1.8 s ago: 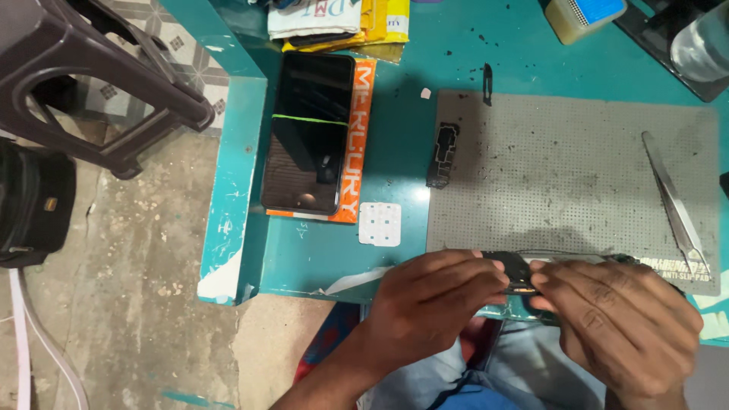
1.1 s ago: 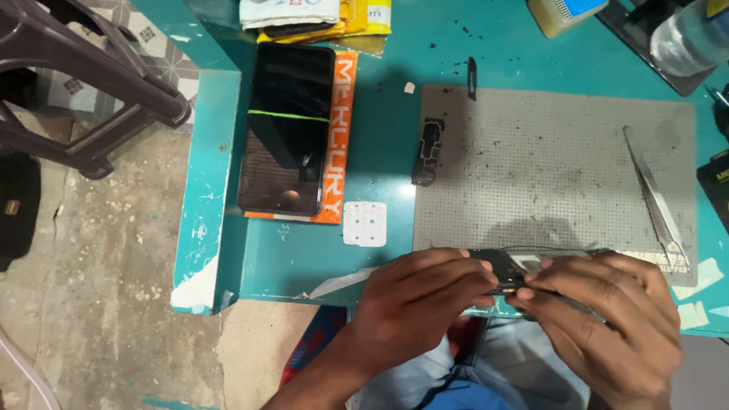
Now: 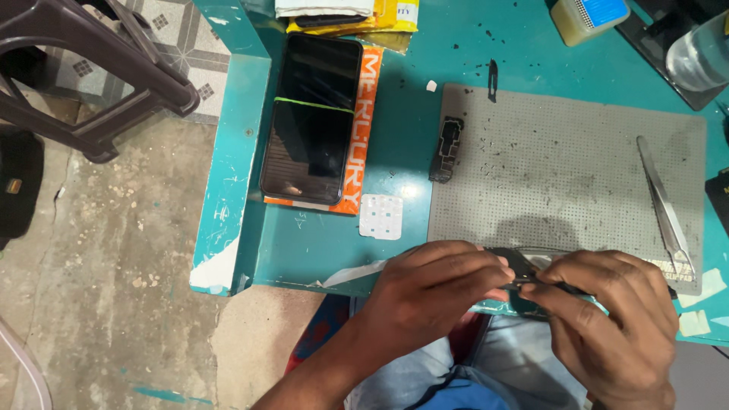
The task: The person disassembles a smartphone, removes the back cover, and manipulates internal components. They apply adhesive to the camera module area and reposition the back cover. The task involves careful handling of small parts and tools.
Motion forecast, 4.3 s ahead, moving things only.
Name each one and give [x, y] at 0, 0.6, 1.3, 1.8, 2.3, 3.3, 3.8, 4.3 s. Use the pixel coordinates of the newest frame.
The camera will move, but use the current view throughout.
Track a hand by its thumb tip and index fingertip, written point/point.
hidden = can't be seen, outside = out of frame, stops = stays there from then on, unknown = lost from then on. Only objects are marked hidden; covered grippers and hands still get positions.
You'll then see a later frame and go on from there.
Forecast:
opened black smartphone with exposed battery: [547, 271] [548, 272] [585, 269] [547, 266] [524, 227] [541, 256] stops
blue and black adhesive tube: hidden hidden outside outside outside [640, 284] [614, 301] [574, 332]
small blue cap with pin: hidden hidden hidden hidden outside [677, 269] [587, 277] [521, 331]
left hand: [505, 301]/[503, 277] [508, 306]/[509, 277] [520, 295]/[523, 281] [475, 261]/[482, 254] [465, 235]/[468, 233] [565, 299]/[566, 284] [606, 312]/[618, 292] [583, 372]/[581, 357]
right hand: [539, 285]/[537, 288] [521, 292]/[545, 278] outside outside outside [577, 289]/[598, 264] [586, 319]/[613, 277] [573, 326]/[562, 299]

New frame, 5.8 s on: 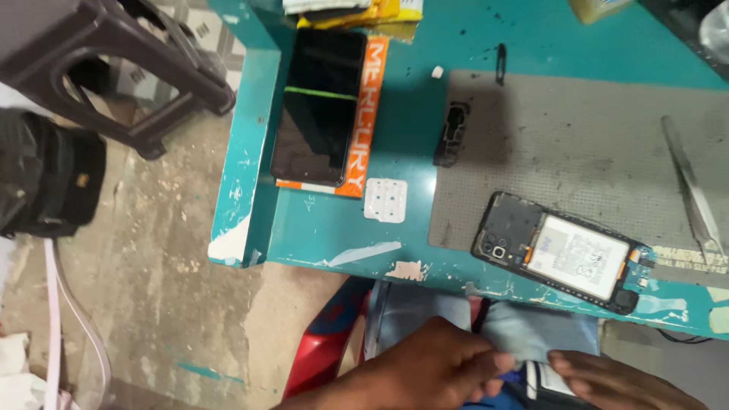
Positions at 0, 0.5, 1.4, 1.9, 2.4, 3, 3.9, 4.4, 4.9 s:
blue and black adhesive tube: [552, 385] [637, 368] [600, 337] [591, 333] [584, 328] [580, 325] [588, 326] [565, 325] [573, 333]
small blue cap with pin: [506, 382] [495, 332] [498, 317] stops
left hand: [502, 364]/[485, 383] [498, 352]/[473, 327] [504, 334]/[476, 315] [504, 335]/[473, 318] [503, 335]/[471, 320] [503, 332]/[468, 320] [503, 329]/[472, 317] stops
right hand: outside/[575, 377] [636, 370]/[643, 336] [602, 353]/[619, 321] [593, 352]/[608, 315] [588, 359]/[593, 316] [586, 347]/[588, 312] [587, 352]/[591, 314] [580, 363]/[570, 319] [584, 379]/[577, 330]

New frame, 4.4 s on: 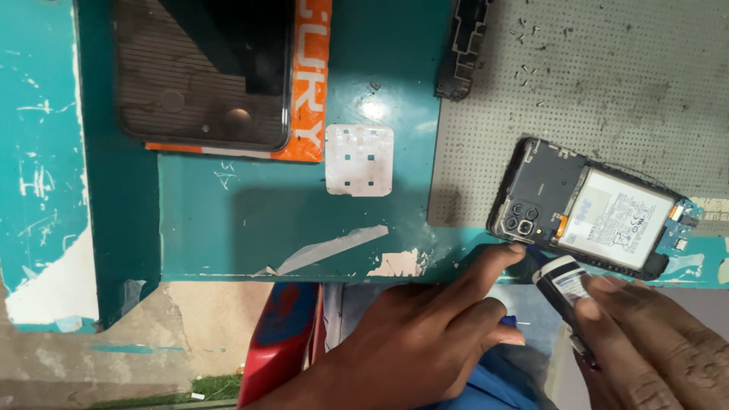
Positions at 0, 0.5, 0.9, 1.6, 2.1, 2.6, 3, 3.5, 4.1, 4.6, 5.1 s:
blue and black adhesive tube: [572, 302] [574, 306] [649, 325] [624, 335] [587, 327] [584, 332] [582, 331] [586, 334] [587, 335] [581, 332] [560, 334]
small blue cap with pin: [507, 321] [506, 322] [503, 322] [508, 319] [486, 348] [486, 357] [486, 357] [486, 359] [488, 355] [483, 351] [501, 341]
left hand: [514, 340]/[467, 329] [513, 340]/[468, 326] [509, 339]/[460, 329] [498, 334]/[502, 303] [496, 353]/[500, 318] [495, 364]/[497, 332] [498, 361]/[496, 330] [499, 364]/[497, 331] [499, 361]/[496, 331] [496, 357]/[497, 327] [492, 351]/[515, 329]
right hand: [580, 341]/[588, 305] [578, 351]/[590, 312] [624, 332]/[662, 308] [607, 333]/[613, 313] [579, 320]/[595, 307] [577, 321]/[592, 307] [574, 320]/[589, 305] [575, 322]/[590, 306] [577, 323]/[591, 310] [574, 328]/[591, 307] [546, 331]/[565, 304]

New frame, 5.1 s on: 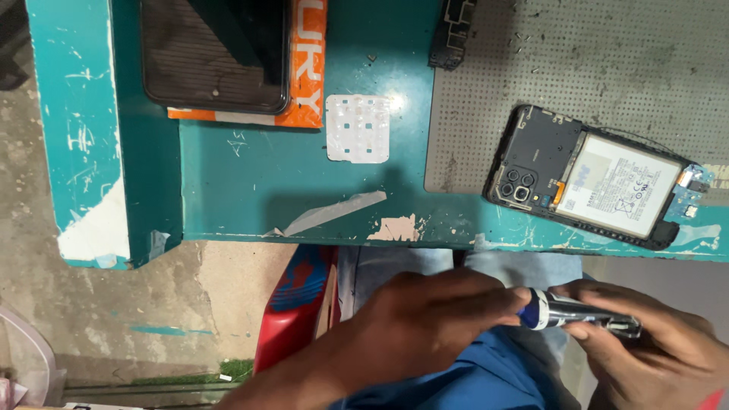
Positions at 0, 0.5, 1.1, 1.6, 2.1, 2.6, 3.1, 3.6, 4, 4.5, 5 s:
opened black smartphone with exposed battery: [588, 178] [588, 178] [588, 178] [588, 178] [588, 178] [588, 178] [588, 178] [600, 169] [596, 168] [601, 169] [605, 166]
blue and black adhesive tube: [579, 315] [562, 297] [567, 313] [554, 305] outside outside stops
small blue cap with pin: [510, 306] [510, 297] [528, 316] [524, 320] outside outside stops
left hand: [506, 326]/[527, 300] [504, 311]/[520, 287] [519, 342]/[531, 305] [491, 329]/[519, 304] [504, 330]/[516, 300] [523, 294]/[546, 256] [524, 231]/[538, 128] [523, 219]/[527, 135] [521, 209]/[527, 138] [506, 213]/[525, 137] [504, 213]/[527, 135]
right hand: [567, 317]/[586, 290] [554, 306]/[574, 276] [574, 326]/[577, 288] [577, 302]/[591, 284] outside outside [539, 238]/[612, 169] [539, 222]/[595, 161] [541, 217]/[594, 162] [546, 215]/[597, 154] [531, 202]/[583, 157]

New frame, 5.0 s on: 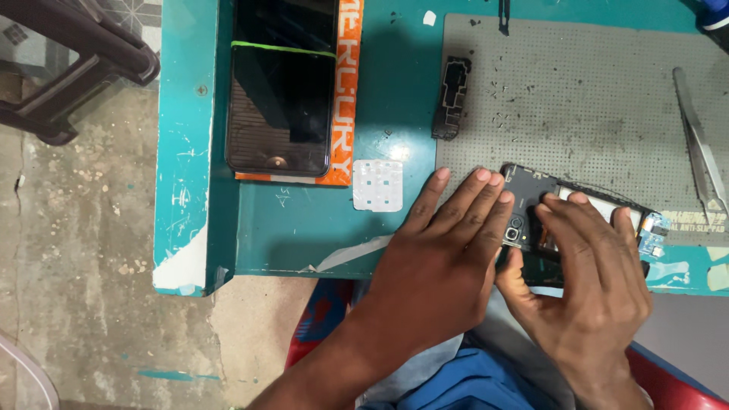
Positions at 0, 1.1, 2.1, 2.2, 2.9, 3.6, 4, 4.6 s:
opened black smartphone with exposed battery: [575, 218] [577, 227] [583, 231] [583, 233] [579, 229] [585, 235] [581, 234] [571, 235]
left hand: [492, 253]/[502, 197] [486, 261]/[505, 204] [493, 261]/[510, 208] [489, 261]/[508, 208] [486, 255]/[502, 205] [491, 259]/[511, 214] [490, 258]/[509, 214] [485, 254]/[499, 211]
right hand: [514, 246]/[546, 212] [524, 259]/[537, 227] [523, 262]/[544, 233] [525, 263]/[544, 234] [517, 260]/[536, 235] [527, 264]/[543, 244] [525, 260]/[540, 238] [522, 260]/[538, 239]

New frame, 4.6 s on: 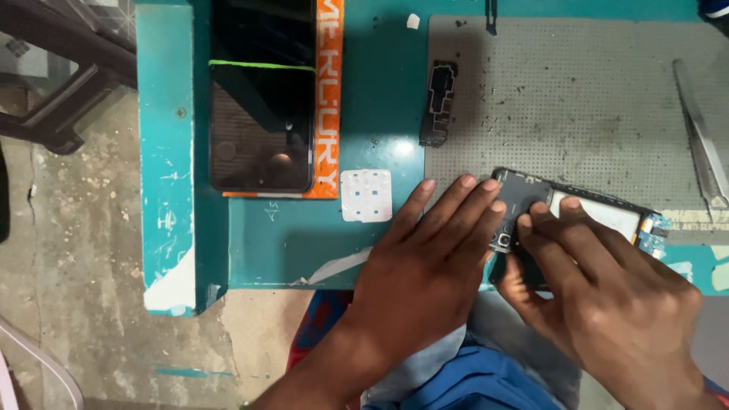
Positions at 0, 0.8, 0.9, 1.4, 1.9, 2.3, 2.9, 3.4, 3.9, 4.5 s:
opened black smartphone with exposed battery: [572, 225] [564, 215] [563, 215] [566, 221] [574, 227] [601, 223] [595, 220] [611, 256] [604, 285] [602, 290]
left hand: [480, 250]/[493, 206] [483, 247]/[489, 199] [484, 247]/[487, 199] [485, 247]/[492, 203] [495, 255]/[505, 205] [507, 227]/[530, 197] [507, 222]/[531, 198] [533, 267]/[548, 240] [526, 280]/[541, 264] [536, 299]/[547, 286]
right hand: [520, 254]/[536, 233] [532, 260]/[531, 223] [533, 256]/[529, 219] [562, 287]/[581, 217] [591, 277]/[606, 222] [630, 258]/[633, 211] [636, 245]/[639, 217] [637, 267]/[638, 227] [573, 322]/[622, 286] [583, 320]/[622, 300]

